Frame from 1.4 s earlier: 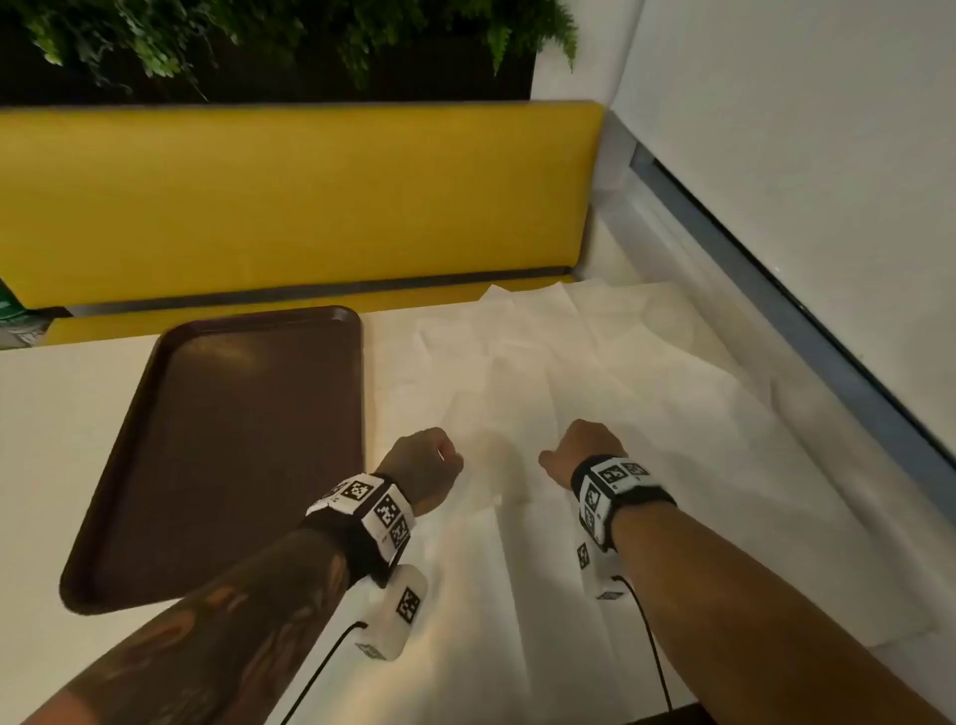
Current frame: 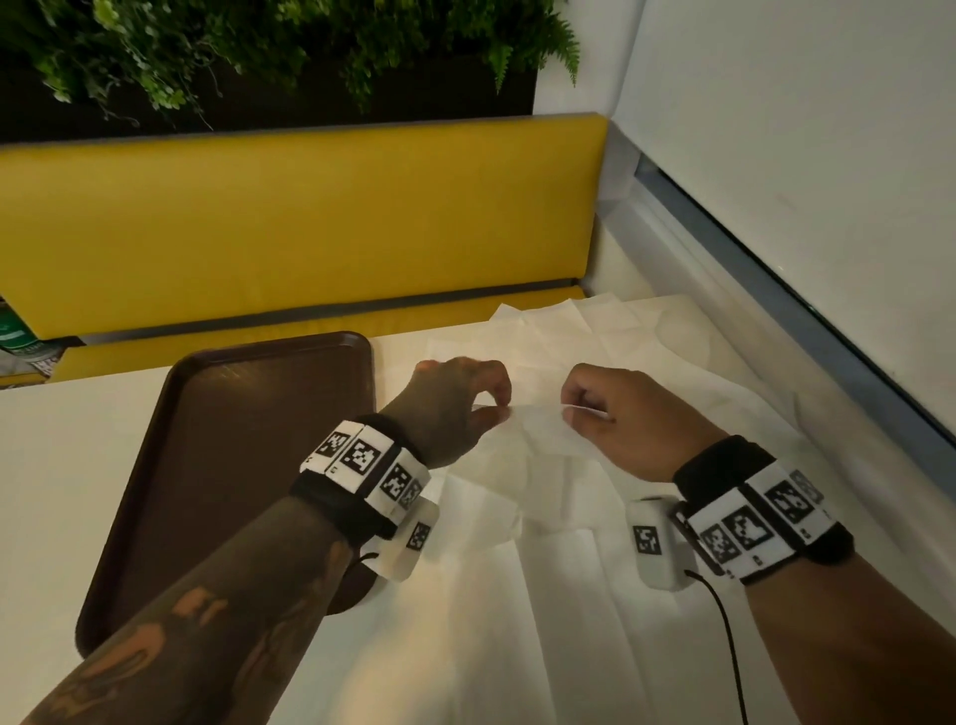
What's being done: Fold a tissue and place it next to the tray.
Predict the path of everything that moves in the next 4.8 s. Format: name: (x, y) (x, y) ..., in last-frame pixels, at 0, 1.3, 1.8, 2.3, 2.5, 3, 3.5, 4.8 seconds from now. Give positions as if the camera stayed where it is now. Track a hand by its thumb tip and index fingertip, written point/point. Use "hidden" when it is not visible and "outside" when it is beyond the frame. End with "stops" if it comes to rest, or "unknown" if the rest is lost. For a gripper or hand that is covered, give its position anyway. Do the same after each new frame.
white paper tissue: (535, 433) (369, 563) outside outside outside outside stops
white paper tissue: hidden hidden (478, 509) (478, 509) (478, 509) (478, 509) (478, 509) (483, 439)
left hand: (509, 408)/(505, 406) (258, 564)/(255, 557) outside (177, 710)/outside (175, 709)/(138, 723) (219, 648)/(194, 654) (457, 525)/(427, 509) (448, 466)/(463, 434)
right hand: (567, 409)/(568, 411) (446, 500)/(445, 507) (311, 673)/(330, 668) (335, 656)/(359, 630) (332, 656)/(360, 619) (355, 633)/(368, 619) (533, 541)/(544, 546) (539, 447)/(544, 438)

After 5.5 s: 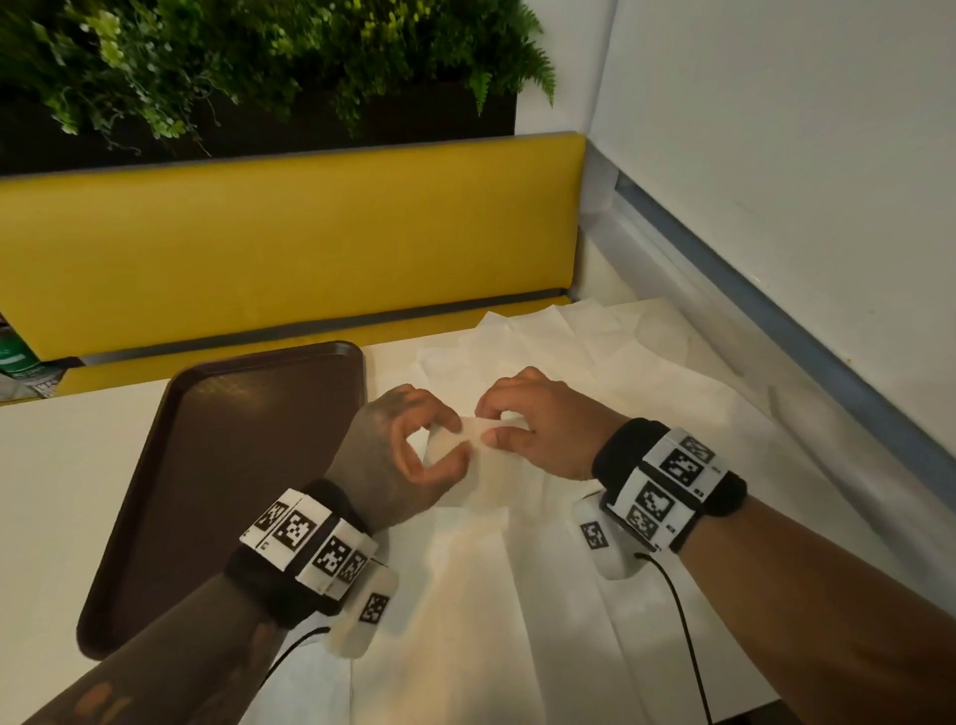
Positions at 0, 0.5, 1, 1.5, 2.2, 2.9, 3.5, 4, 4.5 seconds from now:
white paper tissue: (485, 460) (434, 465) (225, 680) outside outside outside outside (204, 650) (204, 650)
left hand: (464, 445)/(457, 432) (353, 413)/(343, 394) (158, 629)/(147, 611) (153, 716)/(135, 706) (160, 699)/(150, 690) (171, 691)/(157, 679) (167, 681)/(142, 661) (365, 510)/(349, 515) (493, 499)/(482, 483)
right hand: (479, 434)/(484, 432) (512, 423)/(523, 442) (355, 586)/(377, 605) (333, 655)/(362, 656) (341, 639)/(355, 653) (330, 633)/(353, 624) (329, 627)/(354, 627) (460, 500)/(478, 501) (561, 491)/(574, 495)

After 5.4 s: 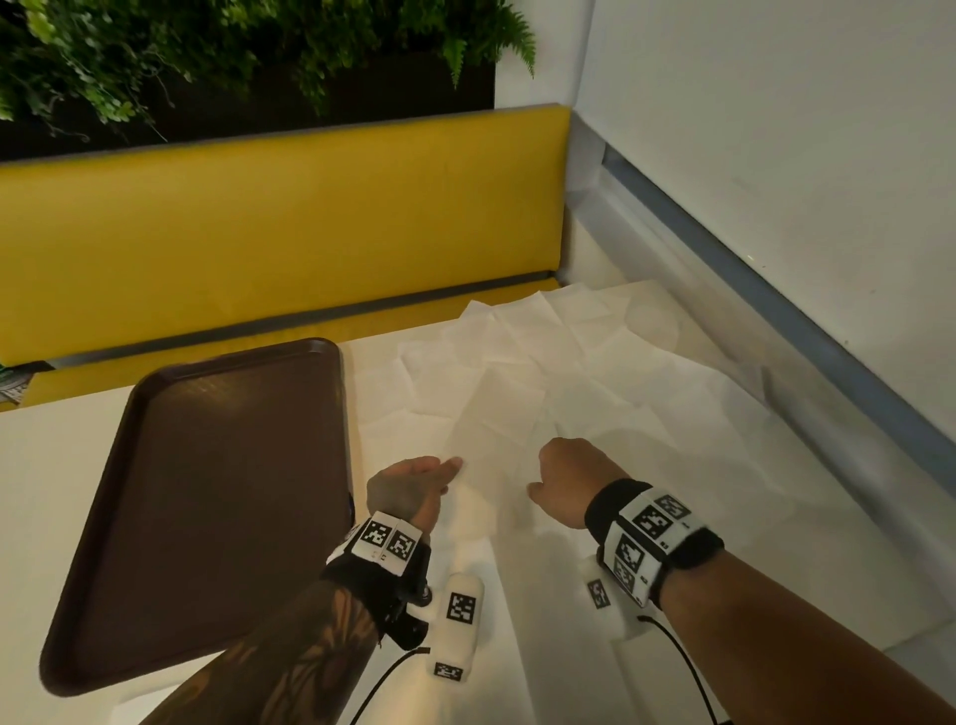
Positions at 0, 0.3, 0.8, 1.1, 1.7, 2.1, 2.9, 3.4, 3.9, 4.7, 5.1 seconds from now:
white paper tissue: (496, 433) (470, 428) (435, 441) (442, 447) (405, 467) (336, 506) (138, 695) outside outside outside outside
left hand: (458, 457)/(444, 466) (428, 437)/(417, 421) (349, 413)/(350, 411) (339, 409)/(339, 387) (330, 442)/(294, 414) (374, 516)/(360, 432) (95, 670)/(97, 599) outside/(98, 696) outside/(107, 691) outside/(161, 704) (214, 687)/(212, 669)
right hand: (533, 483)/(550, 486) (514, 451)/(510, 414) (491, 420)/(494, 425) (515, 403)/(522, 412) (475, 417)/(473, 401) (349, 461)/(338, 444) (341, 589)/(347, 599) (310, 703)/outside (314, 676)/(329, 695) (292, 707)/(294, 660) (360, 597)/(377, 584)

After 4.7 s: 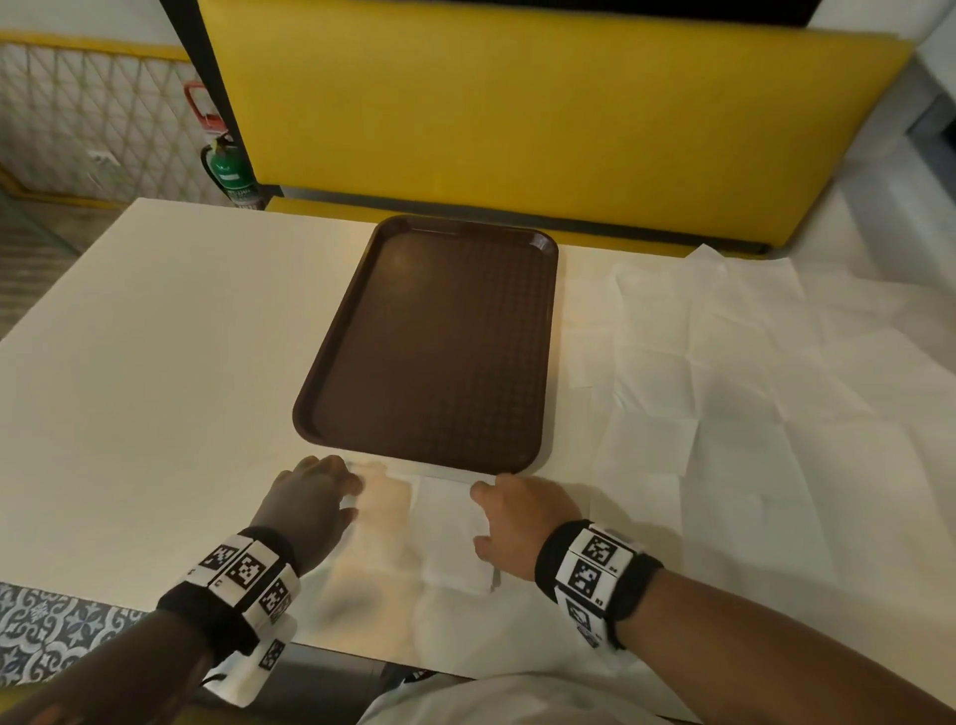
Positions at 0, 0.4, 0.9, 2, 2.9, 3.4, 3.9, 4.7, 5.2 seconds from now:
white paper tissue: (411, 526) (465, 498) (465, 498) (465, 498) (465, 498) (465, 498) (465, 498) hidden hidden
white paper tissue: hidden hidden (674, 518) (796, 393) (754, 366) (733, 343) (439, 481) (414, 529) (415, 525)
left hand: (364, 499)/(368, 479) (425, 484)/(424, 471) (660, 482)/(657, 474) (713, 423)/(694, 390) (687, 344)/(690, 336) (603, 303)/(591, 308) (362, 439)/(328, 449) (359, 483)/(336, 469) (370, 502)/(367, 488)
right hand: (475, 530)/(478, 496) (565, 470)/(575, 468) (686, 484)/(682, 466) (791, 316)/(811, 340) (722, 360)/(713, 351) (778, 338)/(761, 338) (520, 482)/(524, 492) (494, 515)/(509, 532) (467, 529)/(482, 503)

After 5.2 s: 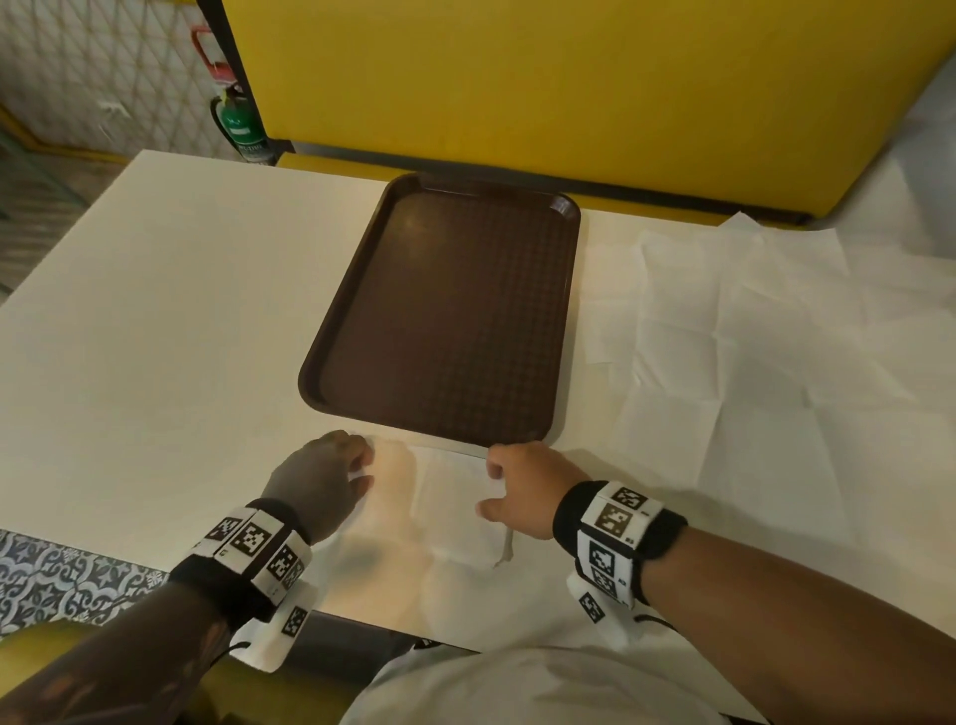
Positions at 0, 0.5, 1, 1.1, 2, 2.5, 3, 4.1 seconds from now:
white paper tissue: (418, 501) (479, 465) stops
white paper tissue: hidden hidden (697, 490) (697, 490) (744, 458) (781, 334) (832, 330) (418, 507)
left hand: (375, 471)/(373, 458) (456, 421)/(452, 410) (688, 433)/(678, 428) (686, 443)/(679, 439) (735, 414)/(728, 397) (759, 293)/(761, 282) (709, 232)/(692, 221) (332, 446)/(320, 470)
right hand: (473, 503)/(489, 477) (549, 454)/(565, 448) (699, 440)/(722, 439) (696, 437)/(714, 441) (719, 383)/(730, 405) (794, 336)/(790, 329) (871, 327)/(872, 345) (505, 468)/(516, 487)

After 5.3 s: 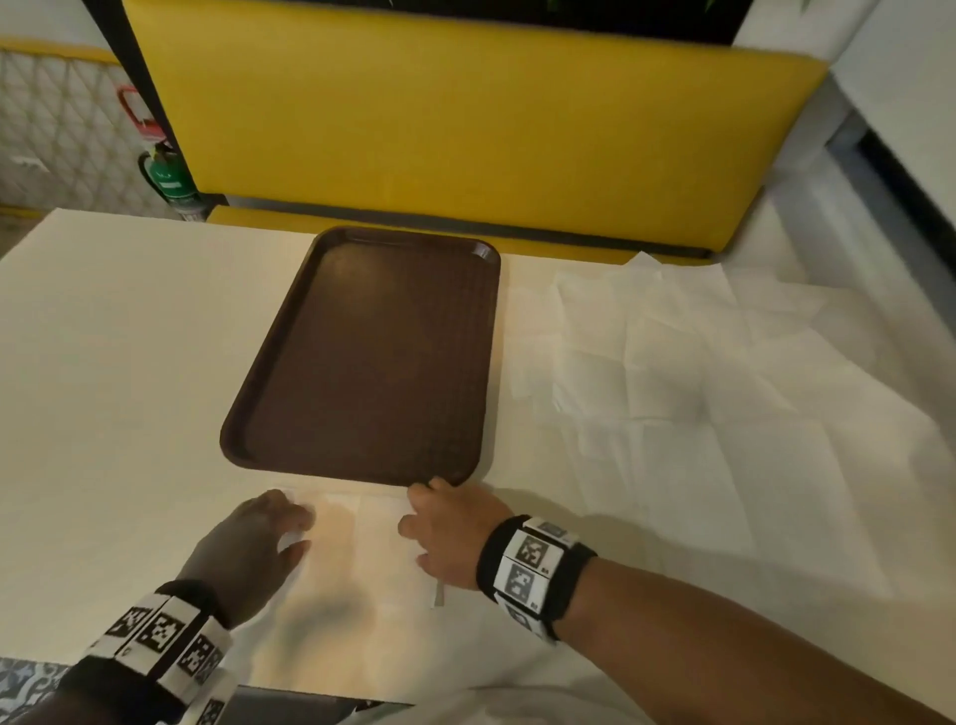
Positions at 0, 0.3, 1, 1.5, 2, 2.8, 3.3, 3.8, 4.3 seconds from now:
white paper tissue: (356, 541) (585, 485) stops
white paper tissue: hidden (586, 435) (586, 435) (582, 371) (578, 352) (585, 334) (607, 324) (595, 363) (569, 373)
left hand: (312, 538)/(319, 515) (341, 502)/(343, 490) (604, 413)/(593, 406) (626, 373)/(601, 418) (620, 330)/(609, 352) (618, 303)/(620, 282) (560, 275)/(574, 245) (592, 278)/(580, 290) (538, 308)/(531, 302)
right hand: (415, 547)/(410, 526) (461, 487)/(464, 469) (666, 401)/(652, 391) (649, 376)/(647, 378) (681, 339)/(698, 342) (705, 325)/(649, 333) (736, 329)/(719, 307) (730, 312)/(722, 336) (698, 355)/(689, 361)

